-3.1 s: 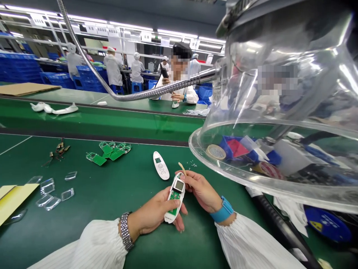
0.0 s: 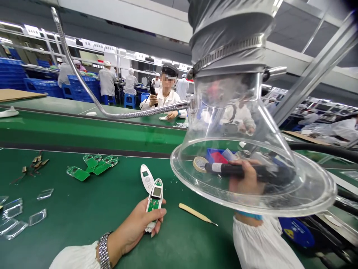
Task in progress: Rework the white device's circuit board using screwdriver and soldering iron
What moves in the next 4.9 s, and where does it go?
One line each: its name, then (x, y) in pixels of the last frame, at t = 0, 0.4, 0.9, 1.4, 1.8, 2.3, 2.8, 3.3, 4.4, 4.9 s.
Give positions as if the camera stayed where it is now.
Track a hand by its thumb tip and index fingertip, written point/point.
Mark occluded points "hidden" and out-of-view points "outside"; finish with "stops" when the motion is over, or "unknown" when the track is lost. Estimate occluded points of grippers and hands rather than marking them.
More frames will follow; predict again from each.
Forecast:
white device with exposed circuit board: (154, 204) (153, 203) (152, 201) (151, 199) (150, 199) (152, 202) (157, 205) (157, 204) (149, 194) (152, 202)
black electric screwdriver: (246, 172) (220, 203) (220, 204) (223, 205) (223, 209) (227, 214) (225, 229) (218, 228) (223, 226) (225, 234)
left hand: (166, 208)/(163, 203) (169, 208)/(165, 204) (168, 204)/(163, 202) (167, 205)/(161, 200) (166, 202)/(160, 199) (167, 203)/(163, 202) (166, 208)/(163, 205) (166, 208)/(163, 205) (157, 198)/(157, 193) (166, 207)/(162, 202)
right hand: (248, 164)/(252, 166) (231, 187)/(226, 185) (230, 190)/(226, 191) (234, 191)/(229, 194) (233, 194)/(232, 207) (232, 203)/(226, 199) (233, 227)/(228, 214) (213, 225)/(212, 213) (211, 218)/(213, 209) (237, 232)/(231, 218)

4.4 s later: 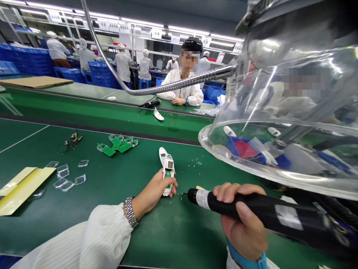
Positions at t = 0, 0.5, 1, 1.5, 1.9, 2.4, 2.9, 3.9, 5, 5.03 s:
white device with exposed circuit board: (168, 174) (171, 181) (170, 180) (171, 182) (177, 186) (177, 186) (178, 186) (177, 185) (172, 183) (173, 183)
black electric screwdriver: (257, 211) (264, 219) (266, 221) (265, 226) (262, 222) (255, 218) (252, 218) (252, 223) (270, 228) (270, 228)
left hand: (176, 178)/(175, 174) (186, 187)/(181, 182) (185, 186)/(179, 180) (184, 182)/(181, 181) (189, 193)/(184, 188) (192, 193)/(184, 188) (191, 194)/(183, 189) (188, 192)/(183, 188) (187, 186)/(182, 184) (187, 186)/(183, 185)
right hand: (241, 202)/(243, 194) (278, 219)/(269, 205) (286, 226)/(274, 210) (285, 235)/(275, 216) (277, 229)/(272, 210) (262, 223)/(258, 207) (261, 222)/(260, 207) (249, 234)/(254, 217) (297, 231)/(283, 213) (298, 231)/(284, 214)

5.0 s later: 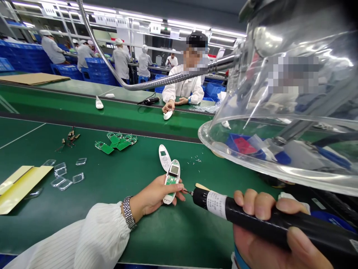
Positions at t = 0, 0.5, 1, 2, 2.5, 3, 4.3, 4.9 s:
white device with exposed circuit board: (172, 181) (170, 178) (170, 180) (179, 187) (180, 185) (182, 187) (169, 178) (168, 176)
black electric screwdriver: (271, 226) (269, 225) (271, 227) (281, 232) (268, 224) hidden (266, 227) (270, 225)
left hand: (187, 184)/(182, 182) (186, 185)/(179, 178) (186, 185)/(180, 180) (191, 189)/(185, 191) (190, 192)/(185, 192) (188, 196)/(185, 195) (185, 181)/(180, 179) (185, 181)/(178, 175)
right hand: (300, 229)/(286, 211) (292, 232)/(280, 213) (298, 235)/(284, 215) (306, 251)/(316, 236) (280, 247)/(289, 225) unknown

